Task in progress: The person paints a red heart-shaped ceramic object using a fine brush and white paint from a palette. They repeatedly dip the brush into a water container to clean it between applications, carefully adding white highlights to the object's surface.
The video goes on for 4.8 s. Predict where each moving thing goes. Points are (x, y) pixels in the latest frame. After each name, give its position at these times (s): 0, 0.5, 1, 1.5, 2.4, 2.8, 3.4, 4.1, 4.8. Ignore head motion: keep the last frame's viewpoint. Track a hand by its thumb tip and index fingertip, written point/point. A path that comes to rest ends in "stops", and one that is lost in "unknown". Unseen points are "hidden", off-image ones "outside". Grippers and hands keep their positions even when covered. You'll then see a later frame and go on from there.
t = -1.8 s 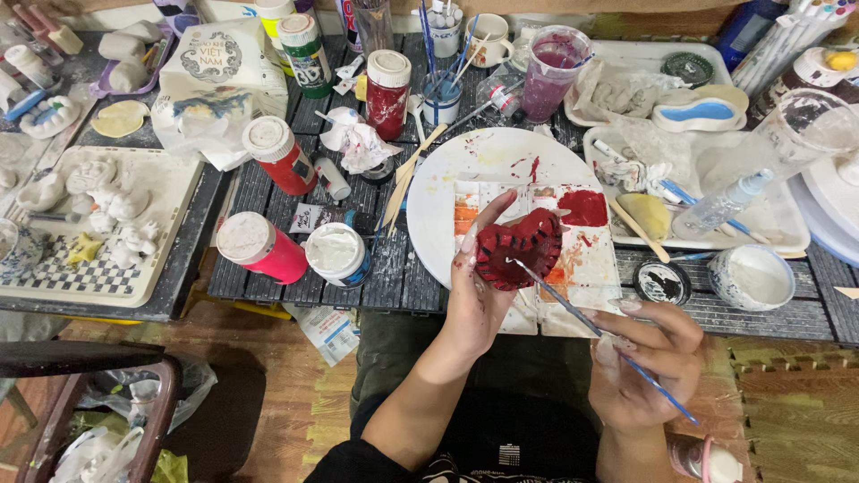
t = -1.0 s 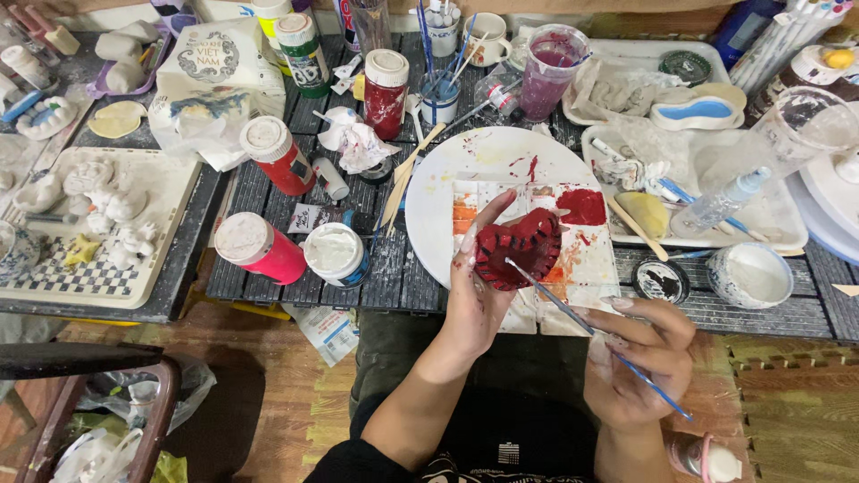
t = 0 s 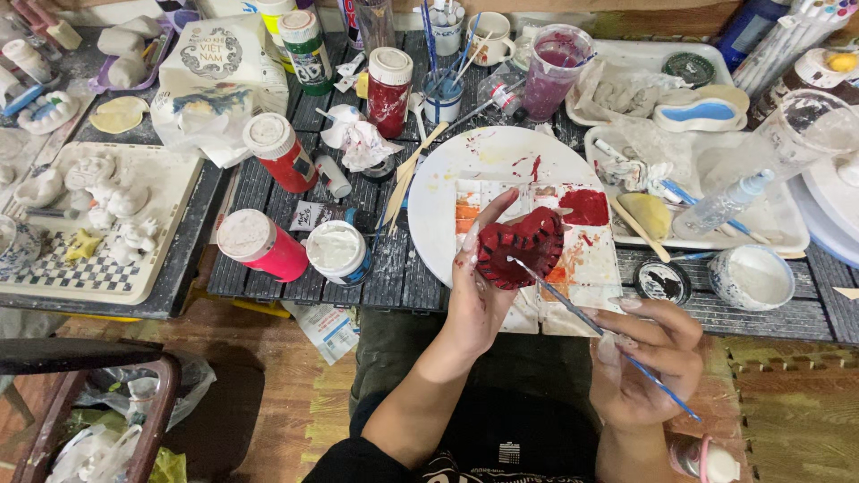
fine blue-handled paintbrush: (607, 341) (604, 340) (604, 343) (606, 341) (628, 344) stops
right hand: (595, 332)/(636, 345) (595, 335)/(636, 346) (593, 334)/(634, 349) (595, 333)/(636, 347) (620, 338)/(658, 353) (609, 337)/(650, 350) (613, 330)/(652, 343) stops

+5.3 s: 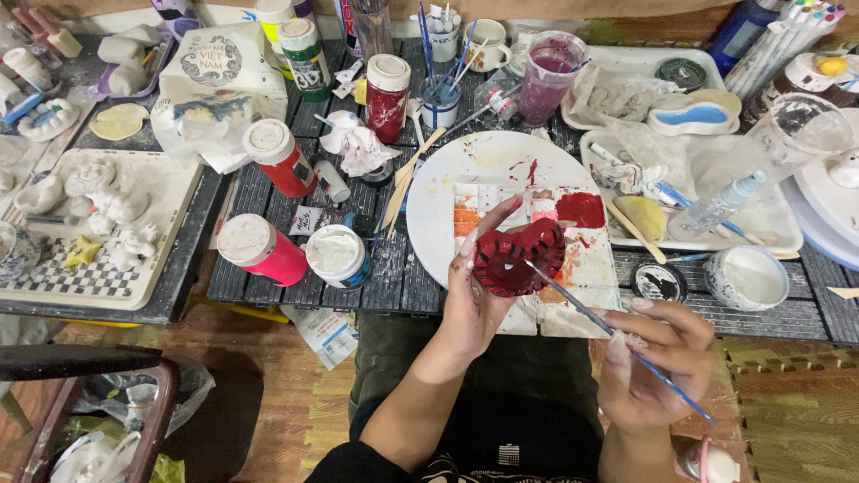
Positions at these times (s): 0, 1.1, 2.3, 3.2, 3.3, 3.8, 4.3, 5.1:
fine blue-handled paintbrush: (620, 341) (626, 340) (641, 341) (636, 341) (635, 341) (640, 342) (610, 348) (608, 349)
right hand: (611, 333)/(649, 345) (616, 332)/(655, 344) (637, 330)/(670, 344) (627, 326)/(662, 340) (625, 328)/(660, 339) (631, 328)/(669, 342) (600, 336)/(636, 347) (599, 338)/(634, 349)

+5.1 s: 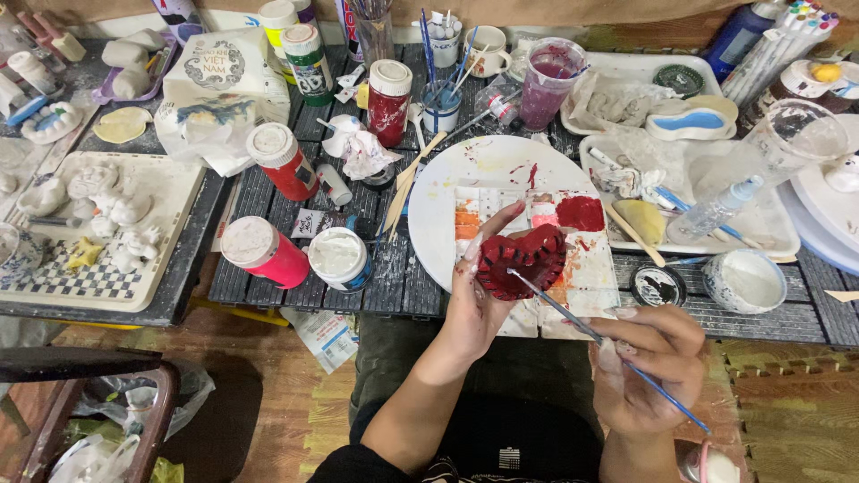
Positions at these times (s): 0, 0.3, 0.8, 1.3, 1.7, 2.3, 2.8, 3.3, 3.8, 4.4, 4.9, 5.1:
red ceramic heart: (521, 264) (521, 264) (520, 264) (521, 263) (518, 259) (514, 242) (488, 241) (502, 248) (477, 232) (469, 204) (471, 196) (470, 197)
fine blue-handled paintbrush: (609, 350) (611, 350) (610, 350) (613, 350) (696, 356) (702, 333) (706, 303) (701, 307) (723, 215) (586, 35) (578, 22) (574, 26)
left hand: (467, 247)/(517, 206) (468, 248)/(517, 204) (468, 249)/(516, 206) (469, 247)/(516, 205) (470, 222)/(534, 207) (471, 223)/(510, 196) (441, 208)/(495, 195) (452, 221)/(502, 206) (432, 213)/(478, 193) (428, 184)/(471, 169) (431, 175)/(475, 163) (429, 177)/(472, 164)
right hand: (600, 339)/(635, 351) (603, 338)/(637, 351) (599, 337)/(637, 350) (606, 337)/(643, 351) (706, 351)/(738, 359) (697, 328)/(718, 341) (725, 314)/(725, 324) (723, 311)/(706, 318) (736, 219)/(726, 218) (571, 46)/(579, 38) (570, 34)/(566, 23) (557, 35)/(570, 30)

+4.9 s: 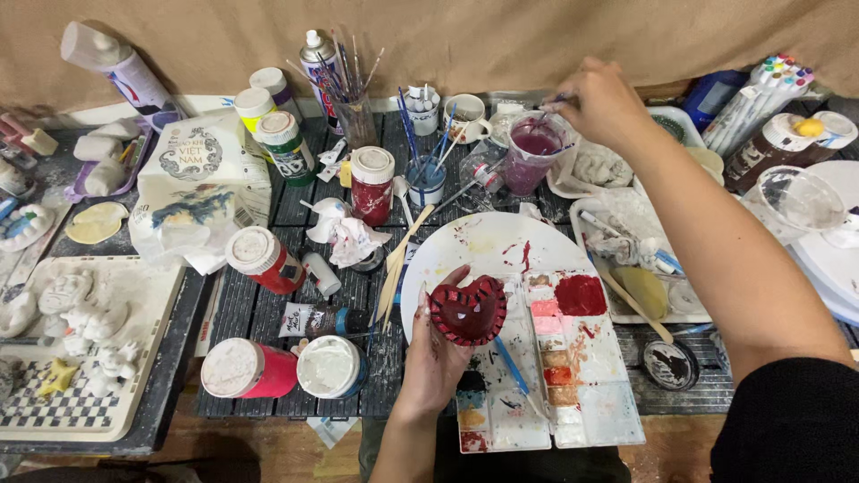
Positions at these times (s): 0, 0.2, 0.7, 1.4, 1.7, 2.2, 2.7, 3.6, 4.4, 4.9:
red ceramic heart: (467, 311) (466, 312) (469, 315) (497, 357) (519, 374) (526, 376) (513, 373) (503, 379) (511, 386) (511, 385)
fine blue-handled paintbrush: (561, 102) (557, 105) (563, 90) (649, 232) (639, 242) (750, 318) (757, 402) outside outside outside
left hand: (421, 293)/(468, 270) (420, 296)/(465, 271) (423, 298)/(469, 275) (444, 341)/(496, 308) (463, 352)/(524, 320) (477, 358)/(522, 320) (466, 354)/(512, 320) (456, 359)/(506, 328) (465, 361)/(516, 334) (466, 363)/(516, 334)
right hand: (554, 113)/(549, 103) (541, 115)/(554, 108) (545, 91)/(567, 93) (652, 224)/(654, 225) (640, 234)/(644, 224) (763, 318)/(750, 316) (776, 401)/(761, 406) outside outside outside

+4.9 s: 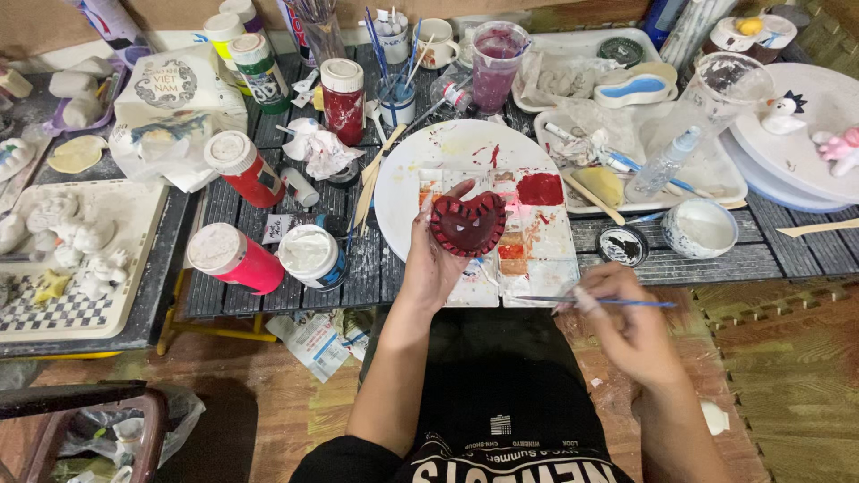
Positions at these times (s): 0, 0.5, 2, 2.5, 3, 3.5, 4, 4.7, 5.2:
red ceramic heart: (467, 225) (466, 225) (486, 246) stops
fine blue-handled paintbrush: (595, 301) (603, 298) (571, 319) (569, 319) (571, 317) (570, 316) (571, 313) (571, 316) (580, 314)
left hand: (426, 204)/(471, 184) (424, 202)/(471, 183) (437, 221)/(488, 194) stops
right hand: (583, 302)/(588, 299) (594, 299)/(600, 296) (558, 311)/(584, 315) (552, 308)/(579, 315) (555, 311)/(583, 314) (556, 307)/(581, 312) (558, 306)/(583, 310) (558, 307)/(584, 313) (566, 306)/(593, 312)

